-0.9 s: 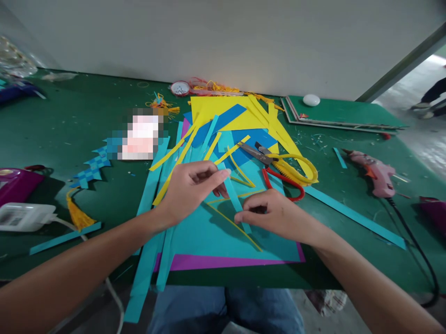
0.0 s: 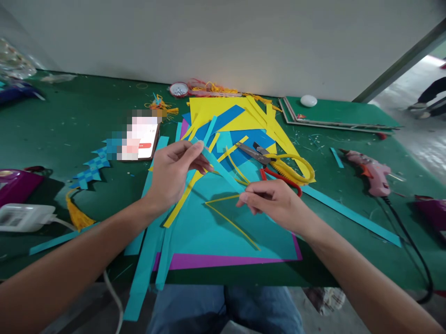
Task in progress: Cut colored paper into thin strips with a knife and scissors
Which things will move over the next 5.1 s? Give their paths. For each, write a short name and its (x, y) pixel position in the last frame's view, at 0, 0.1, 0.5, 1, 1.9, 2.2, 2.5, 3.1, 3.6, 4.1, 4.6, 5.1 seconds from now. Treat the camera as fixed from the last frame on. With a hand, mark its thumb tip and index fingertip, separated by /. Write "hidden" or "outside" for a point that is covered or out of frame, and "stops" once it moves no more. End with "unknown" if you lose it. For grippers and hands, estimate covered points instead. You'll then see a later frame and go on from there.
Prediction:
folded teal paper strip: (222, 171) (235, 152) (236, 162) (232, 163) (227, 172) (234, 181) (232, 179) (230, 172) (228, 165) (225, 165) (235, 155) (230, 153)
yellow paper strip: (190, 187) (190, 187) (190, 187) (190, 187) (190, 187) (190, 187) (190, 187) (190, 187) (190, 187) (190, 187) (190, 187) (181, 194)
left hand: (203, 143)/(205, 158) (202, 140)/(207, 154) (220, 175)/(220, 172) (206, 163)/(202, 160) (205, 159)/(200, 163) (223, 179)/(225, 170) (222, 183)/(222, 184) (219, 176)/(219, 176) (208, 155)/(204, 162) (207, 158)/(201, 162) (206, 158)/(198, 159) (201, 162)/(198, 168)
right hand: (240, 194)/(243, 210) (247, 183)/(246, 198) (260, 171)/(261, 186) (270, 168)/(271, 182) (239, 188)/(233, 176) (255, 173)/(244, 171) (243, 184)/(241, 174) (236, 191)/(238, 194) (250, 178)/(248, 182) (275, 172)/(261, 165) (251, 174)/(247, 167) (240, 185)/(233, 177)

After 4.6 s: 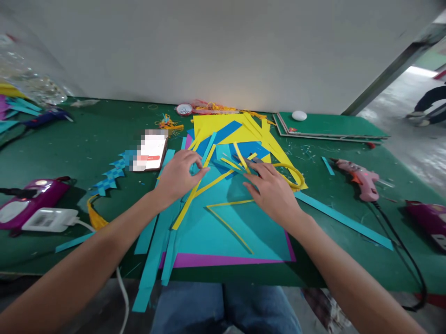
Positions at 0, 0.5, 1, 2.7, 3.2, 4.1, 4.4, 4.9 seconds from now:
folded teal paper strip: (232, 165) (226, 157) stops
yellow paper strip: (191, 197) (185, 199) (196, 183) (195, 187) (207, 183) (223, 198) (223, 202) (223, 203)
left hand: (208, 168)/(201, 169) (203, 171)/(201, 177) (204, 174)/(205, 178) (193, 145)/(207, 153) (209, 162)/(208, 150) (226, 190)/(214, 202) (228, 194)/(216, 207) (227, 197)/(217, 210)
right hand: (247, 182)/(244, 176) (238, 191)/(232, 185) (238, 189)/(231, 186) (196, 203)/(196, 208) (202, 227)/(199, 228) (222, 180)/(228, 190) (222, 176)/(228, 182) (222, 178)/(229, 187)

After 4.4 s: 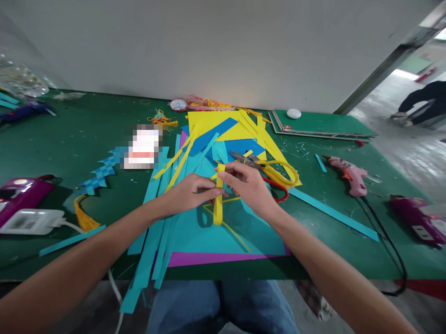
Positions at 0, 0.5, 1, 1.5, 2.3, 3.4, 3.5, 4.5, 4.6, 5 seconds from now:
yellow paper strip: (219, 199) (219, 201) (220, 201) (224, 190) (232, 179) (240, 172) (239, 172) (224, 183) stops
left hand: (224, 192)/(212, 204) (223, 194)/(213, 208) (224, 195)/(214, 210) (227, 204)/(224, 209) (230, 205)/(224, 213) (233, 204)/(213, 215) (233, 204)/(213, 216) (225, 191)/(221, 206) stops
right hand: (218, 173)/(223, 179) (218, 175)/(225, 184) (219, 172)/(228, 184) (226, 166)/(233, 177) (239, 154)/(242, 166) (251, 143)/(254, 158) (251, 143)/(254, 157) (234, 160)/(239, 172) (233, 162)/(238, 173) (236, 159)/(239, 169)

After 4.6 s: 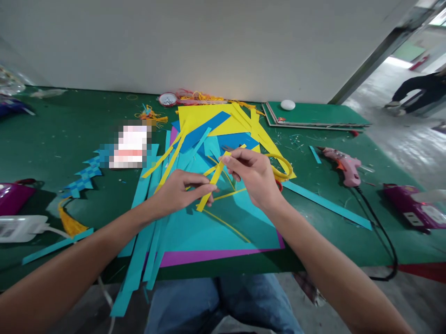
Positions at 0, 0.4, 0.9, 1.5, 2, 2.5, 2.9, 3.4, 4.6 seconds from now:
yellow paper strip: (214, 180) (213, 180) (226, 161) (227, 155) (212, 152) (226, 162) (222, 194) (221, 195) (217, 202)
long teal paper strip: (178, 173) (178, 173) (178, 173) (178, 173) (178, 173) (178, 173) (178, 173) (167, 180) (216, 190)
left hand: (217, 189)/(213, 203) (217, 187)/(213, 203) (211, 178)/(212, 188) (205, 167)/(203, 177) (183, 148)/(188, 161) (177, 145)/(180, 143) (189, 165)/(186, 165) (181, 152)/(182, 156) (213, 184)/(217, 182)
right hand: (221, 157)/(229, 168) (225, 154)/(229, 165) (245, 140)/(249, 153) (253, 144)/(259, 155) (244, 150)/(252, 162) (255, 146)/(262, 156) (238, 166)/(248, 176) (237, 161)/(238, 165) (237, 149)/(234, 165)

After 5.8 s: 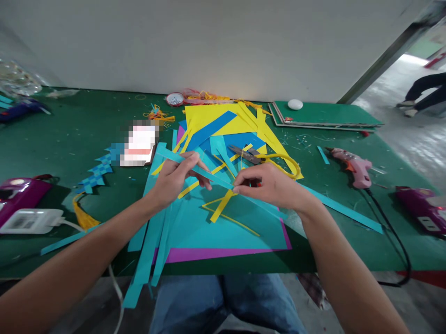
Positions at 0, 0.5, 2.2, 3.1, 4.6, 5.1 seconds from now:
red and yellow handled scissors: (263, 161) (263, 161) (299, 139) (254, 176) stops
long teal paper strip: (216, 180) (207, 180) (205, 182) (201, 175) stops
left hand: (201, 155)/(206, 173) (219, 186)/(216, 185) (219, 187)/(214, 185) (214, 180)/(208, 181) stops
right hand: (234, 190)/(238, 195) (250, 166)/(249, 170) (276, 165)/(297, 138) (260, 189)/(260, 167) (261, 192)/(260, 173) (261, 191)/(262, 178)

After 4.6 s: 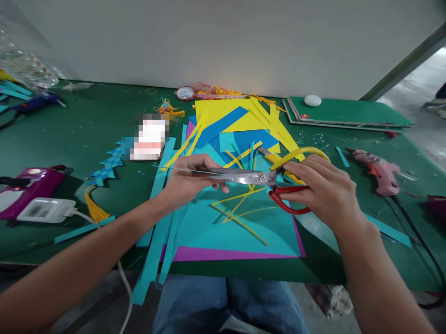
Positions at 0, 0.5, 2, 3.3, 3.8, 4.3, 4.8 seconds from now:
red and yellow handled scissors: (273, 178) (273, 179) (276, 172) (271, 185) (271, 186) (271, 186) (286, 169)
long teal paper strip: (213, 173) (212, 173) (233, 183) (213, 181) (212, 182) (215, 180) (218, 180)
left hand: (225, 180)/(219, 178) (226, 179)/(220, 179) (233, 185)/(227, 179) (233, 185)/(219, 187) (230, 185)/(222, 187) (229, 186)/(221, 187) (232, 186)/(225, 185)
right hand: (277, 193)/(277, 173) (276, 192)/(278, 178) (267, 204)/(271, 185) (272, 197)/(272, 178) (273, 196)/(274, 181) (272, 198)/(274, 182) (272, 192)/(286, 167)

